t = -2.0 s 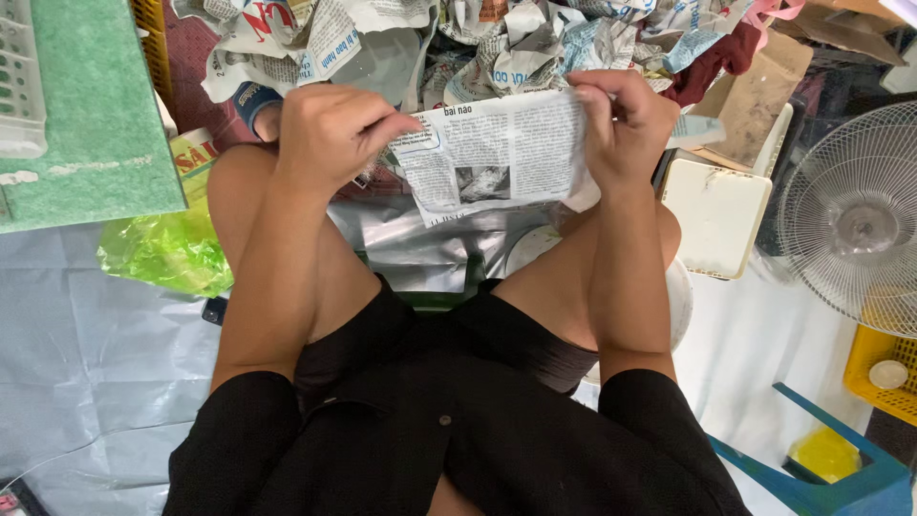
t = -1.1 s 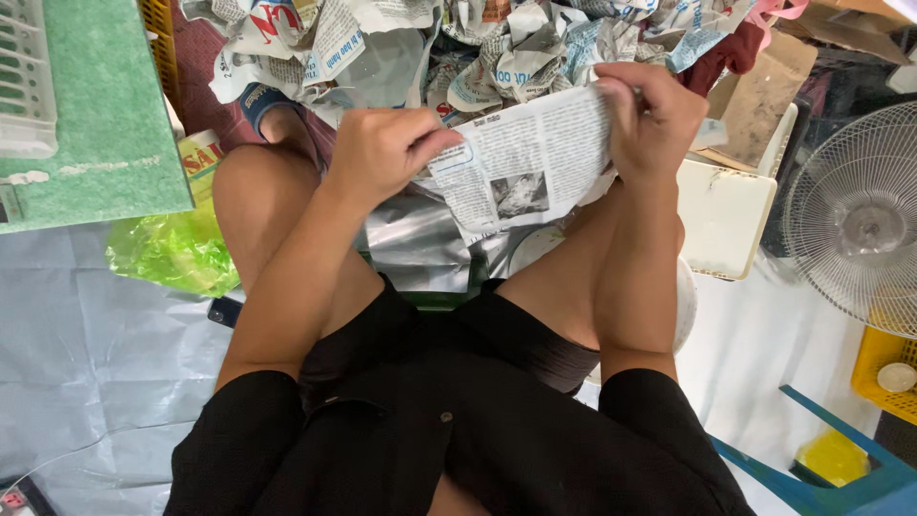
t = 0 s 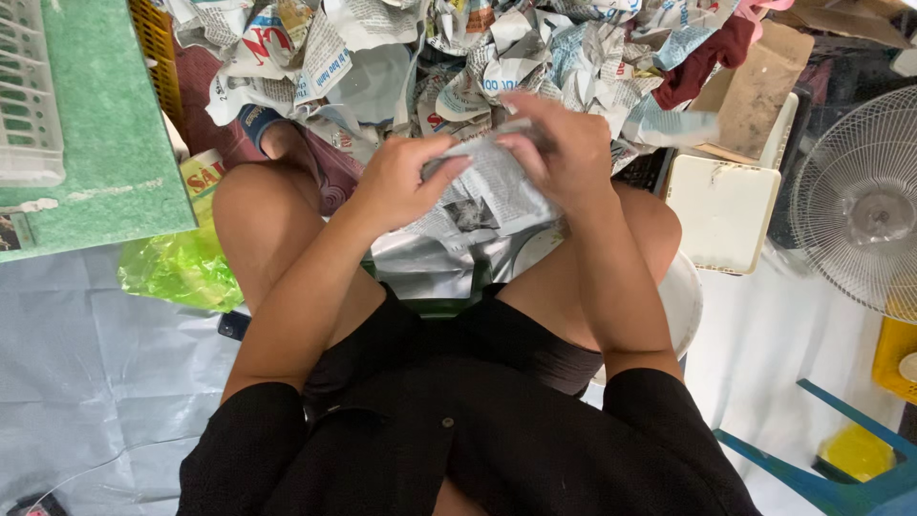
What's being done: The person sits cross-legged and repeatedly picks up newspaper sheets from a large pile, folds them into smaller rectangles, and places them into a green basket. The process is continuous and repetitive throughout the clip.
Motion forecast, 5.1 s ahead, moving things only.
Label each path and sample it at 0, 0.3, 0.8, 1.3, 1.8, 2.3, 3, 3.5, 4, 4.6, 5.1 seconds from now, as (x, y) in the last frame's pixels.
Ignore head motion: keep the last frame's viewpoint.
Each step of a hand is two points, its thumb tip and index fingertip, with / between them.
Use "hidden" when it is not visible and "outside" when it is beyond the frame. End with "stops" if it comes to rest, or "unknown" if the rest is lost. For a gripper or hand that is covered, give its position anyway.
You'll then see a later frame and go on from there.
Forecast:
newspaper sheet with black-and-white photo: (487, 186) (472, 171) (487, 142) (466, 179) (455, 112) (454, 158) (446, 146) (450, 156) (455, 180) (455, 123) (461, 149)
left hand: (467, 165)/(452, 163) (449, 142)/(431, 139) (425, 139)/(391, 146) (439, 152)/(429, 143) (399, 100)/(388, 95) (413, 133)/(409, 123) (368, 125)/(400, 102) (430, 144)/(426, 112) (422, 148)/(439, 121) (426, 127)/(425, 115) (433, 136)/(429, 132)
right hand: (493, 130)/(503, 96) (509, 105)/(526, 108) (554, 83)/(565, 78) (513, 102)/(524, 104) (463, 135)/(483, 73) (494, 122)/(495, 117) (488, 114)/(495, 87) (499, 124)/(475, 91) (474, 141)/(470, 122) (484, 129)/(501, 78) (475, 129)/(479, 102)

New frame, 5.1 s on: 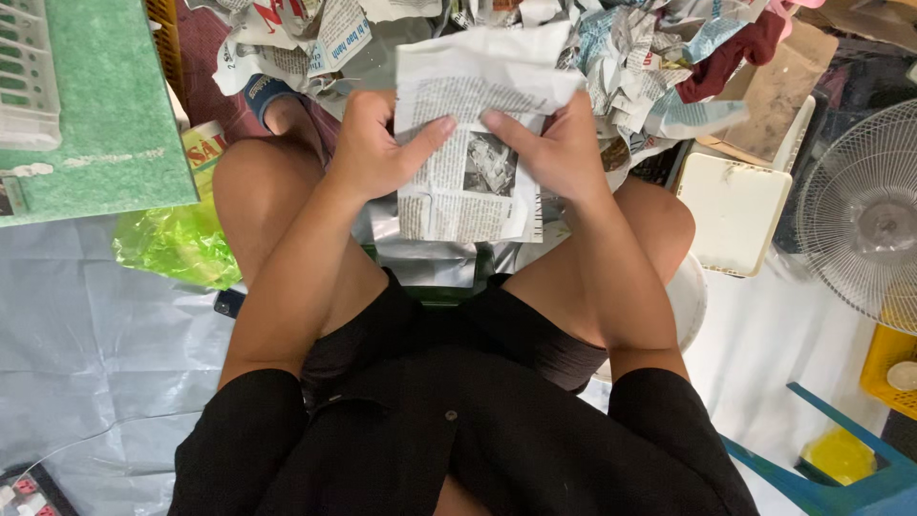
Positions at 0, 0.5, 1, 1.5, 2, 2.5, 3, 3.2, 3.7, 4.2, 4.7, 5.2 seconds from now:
newspaper sheet with black-and-white photo: (476, 136) (486, 154) (470, 148) (469, 123) (466, 128) (469, 163) (487, 158) (501, 156) (475, 108) (479, 130) (466, 139) (454, 155)
left hand: (448, 122)/(443, 118) (417, 135)/(442, 119) (387, 119)/(415, 132) (391, 89)/(405, 55) (422, 85)/(422, 76) (469, 132)/(460, 115) (450, 134)/(408, 138) (430, 108)/(399, 121) (463, 120)/(463, 105) (418, 117)/(445, 127) (454, 112)/(457, 98) (444, 145)/(446, 102)
right hand: (491, 117)/(496, 89) (512, 132)/(515, 100) (546, 144)/(523, 129) (510, 104)/(516, 84) (514, 86)/(515, 75) (490, 113)/(486, 102) (522, 101)/(519, 95) (544, 87)/(529, 87) (493, 110)/(496, 66) (548, 82)/(523, 74) (492, 115)/(490, 107) (490, 112)/(486, 101)

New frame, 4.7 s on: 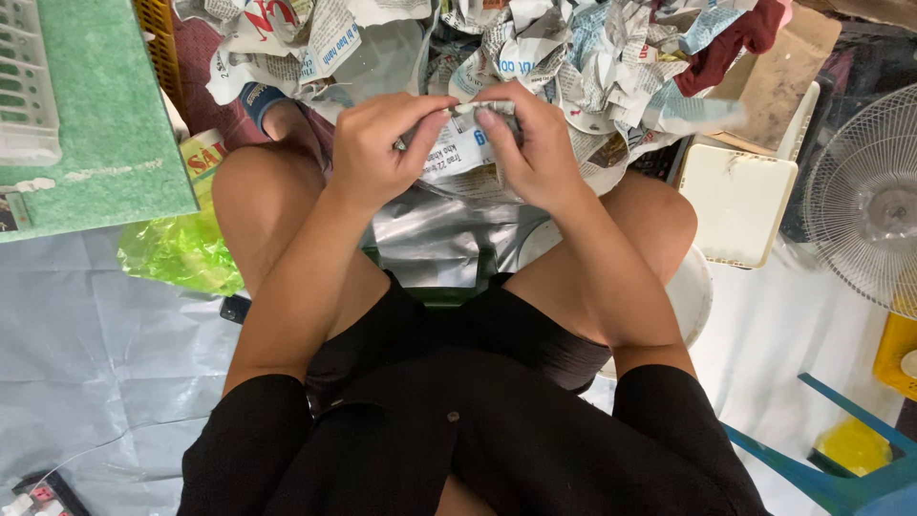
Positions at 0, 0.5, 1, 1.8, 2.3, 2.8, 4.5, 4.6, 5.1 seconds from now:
newspaper sheet with black-and-white photo: (458, 139) (447, 156) (395, 261) (382, 332) (360, 299) (329, 283) hidden hidden hidden
left hand: (446, 113)/(448, 99) (436, 146)/(438, 103) (364, 257)/(355, 224) (326, 346)/(356, 356) (317, 305)/(298, 285) (295, 289)/(288, 264) outside outside (357, 3)/outside
right hand: (484, 115)/(483, 106) (482, 112)/(478, 101) (389, 247)/(381, 216) (390, 327)/(365, 281) (374, 275)/(360, 260) (363, 258)/(349, 249) (302, 268)/(291, 263) (313, 258)/(301, 250) (361, 210)/(350, 198)

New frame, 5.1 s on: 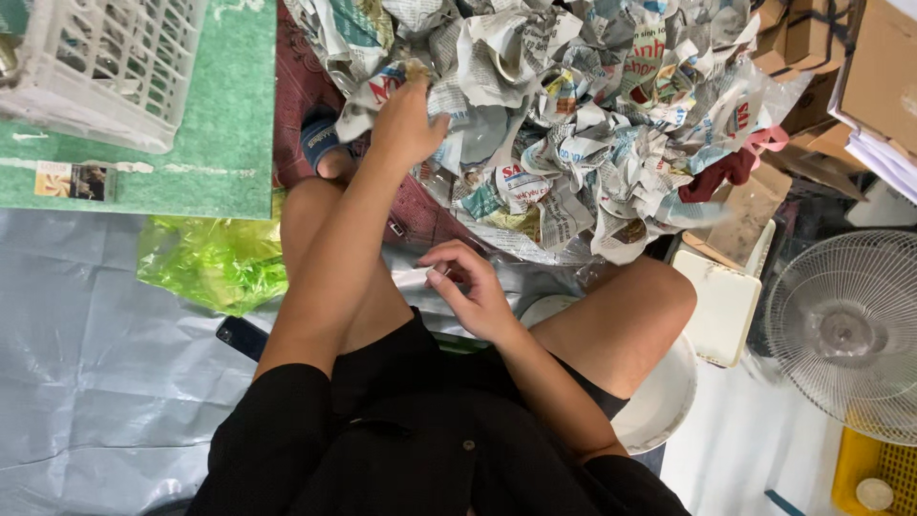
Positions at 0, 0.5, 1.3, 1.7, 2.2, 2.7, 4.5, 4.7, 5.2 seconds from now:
white bowl with blue scalloped rim: (473, 135) (470, 139) (447, 166) (440, 166) (434, 169) (437, 171) hidden hidden hidden
crumpled newspaper piece: (509, 54) (509, 54) (509, 54) (509, 54) (509, 54) (509, 54) (509, 54) (468, 49) (455, 74)
left hand: (445, 115)/(426, 82) (440, 114)/(426, 112) (425, 142)/(417, 133) (422, 145)/(415, 138) (415, 147)/(411, 139) (424, 146)/(417, 141) (444, 124)/(428, 132) (444, 123)/(433, 126) (417, 102)/(413, 105)
right hand: (431, 276)/(424, 265) (438, 264)/(433, 253) (477, 148)/(461, 130) (472, 142)/(465, 128) (481, 178)/(470, 161) (466, 216)/(471, 193) (506, 53)/(499, 21) (472, 114)/(449, 81) (478, 85)/(461, 54)

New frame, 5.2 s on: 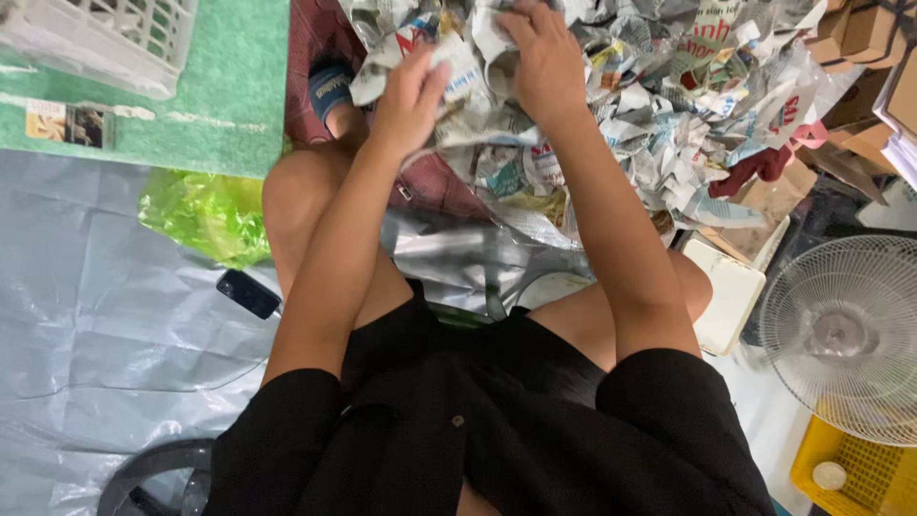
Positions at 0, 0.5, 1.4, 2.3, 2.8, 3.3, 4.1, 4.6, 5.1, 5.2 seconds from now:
newspaper sheet with red headline and yellow photo: hidden hidden (688, 96) (586, 140) (585, 168) (564, 176) (558, 212) (554, 203) (558, 198) (556, 218)
crumpled newspaper piece: (499, 43) (509, 67) stops
left hand: (450, 68)/(444, 70) (439, 69)/(440, 72) (429, 121)/(440, 82) (520, 93)/(519, 77) (536, 131)/(535, 117) (511, 138)/(517, 120) (476, 141)/(495, 151) (465, 134)/(498, 148) (524, 188)/(550, 145) (546, 206)/(567, 171)
right hand: (516, 51)/(502, 15) (507, 138)/(501, 111) (656, 159)/(670, 150) (589, 180)/(601, 163) (626, 177)/(633, 164) (623, 178)/(625, 172) (630, 191)/(639, 194) (642, 188)/(663, 146) (596, 208)/(627, 171) (582, 218)/(603, 179)

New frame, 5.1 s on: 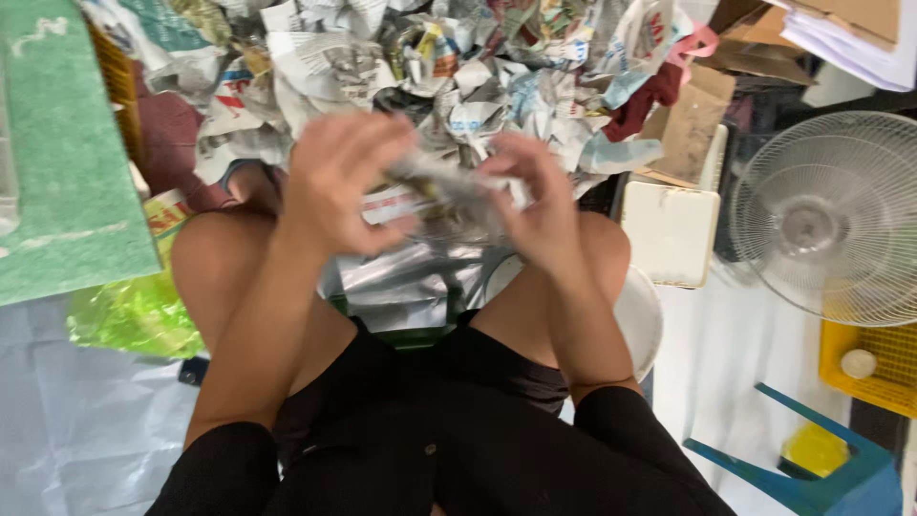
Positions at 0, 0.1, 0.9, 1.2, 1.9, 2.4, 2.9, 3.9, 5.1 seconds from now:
newspaper sheet with red headline and yellow photo: (437, 193) (443, 213) (431, 204) (430, 199) (476, 211) (442, 245) (477, 212) (484, 219) (436, 156)
left hand: (396, 196)/(400, 147) (428, 205)/(430, 166) (406, 151)/(399, 145) (409, 157)/(397, 152) (401, 172)/(362, 181) (463, 201)/(434, 199) (421, 166)/(397, 175) (441, 184)/(423, 180) (399, 142)/(396, 131)
right hand: (489, 188)/(498, 143) (477, 203)/(473, 160) (486, 156)/(486, 153) (477, 153)/(481, 130) (585, 132)/(570, 128) (488, 174)/(482, 171) (556, 137)/(547, 134) (555, 128)/(549, 127) (461, 173)/(471, 131)

